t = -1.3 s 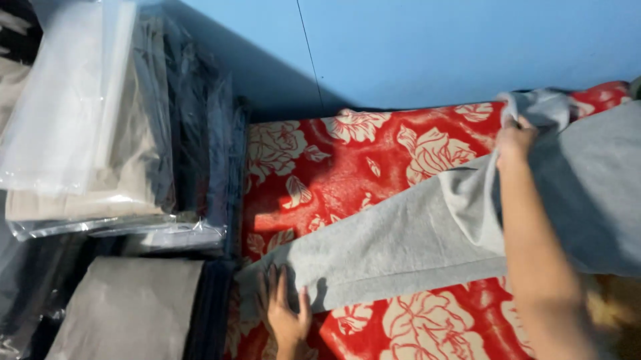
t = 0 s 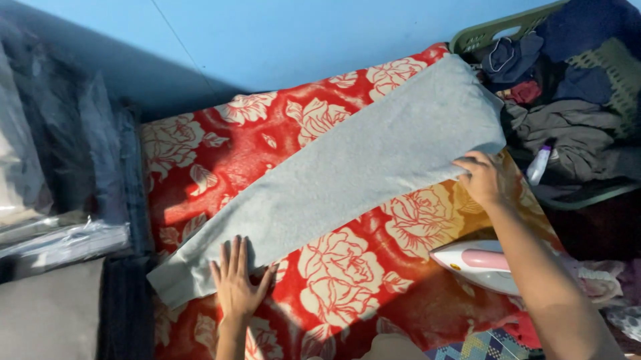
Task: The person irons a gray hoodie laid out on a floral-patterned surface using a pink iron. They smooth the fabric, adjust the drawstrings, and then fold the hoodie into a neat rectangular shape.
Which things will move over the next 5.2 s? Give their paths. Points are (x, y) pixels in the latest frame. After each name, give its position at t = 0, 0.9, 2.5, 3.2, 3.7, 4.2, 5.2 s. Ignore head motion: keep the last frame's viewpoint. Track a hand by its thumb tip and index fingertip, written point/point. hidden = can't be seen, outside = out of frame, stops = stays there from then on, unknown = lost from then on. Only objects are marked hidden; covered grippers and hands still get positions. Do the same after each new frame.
light gray sweatpants: (351, 175) (362, 172) (368, 154) (355, 177) (351, 194) (352, 190) (363, 193)
left hand: (272, 270)/(243, 239) (207, 282)/(210, 257) (129, 318)/(104, 290) (167, 350)/(156, 316) (216, 278)/(192, 259) (163, 312)/(148, 333) (352, 159)/(348, 134)
right hand: (463, 174)/(458, 158) (490, 181)/(479, 154) unknown

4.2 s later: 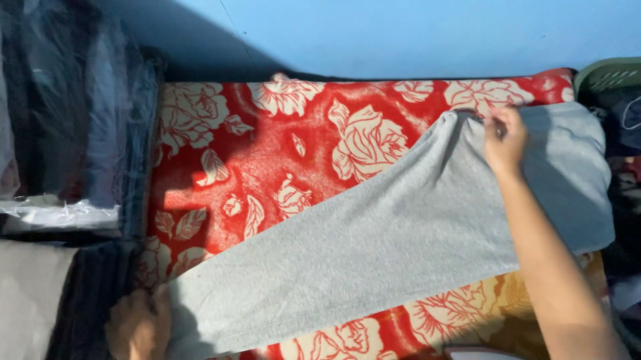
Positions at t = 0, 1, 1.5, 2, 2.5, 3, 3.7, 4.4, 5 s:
light gray sweatpants: (396, 235) (408, 242) (411, 244) (419, 244) (416, 238) (404, 243) (393, 247) (387, 246) (388, 233)
left hand: (162, 286)/(144, 302) (411, 201)/(419, 169) (414, 173)/(410, 160) (409, 176)/(407, 157) (440, 314)/(430, 264) (375, 305)/(385, 285) (370, 226)/(371, 199) (364, 217)/(364, 188) (242, 259)/(210, 235)
right hand: (490, 117)/(493, 109) (567, 128)/(570, 130) (559, 143)/(575, 152) (578, 148)/(590, 143) (506, 283)/(506, 254) (520, 278)/(500, 273) (467, 129)/(475, 131) (441, 198)/(440, 166) (349, 246)/(364, 212)

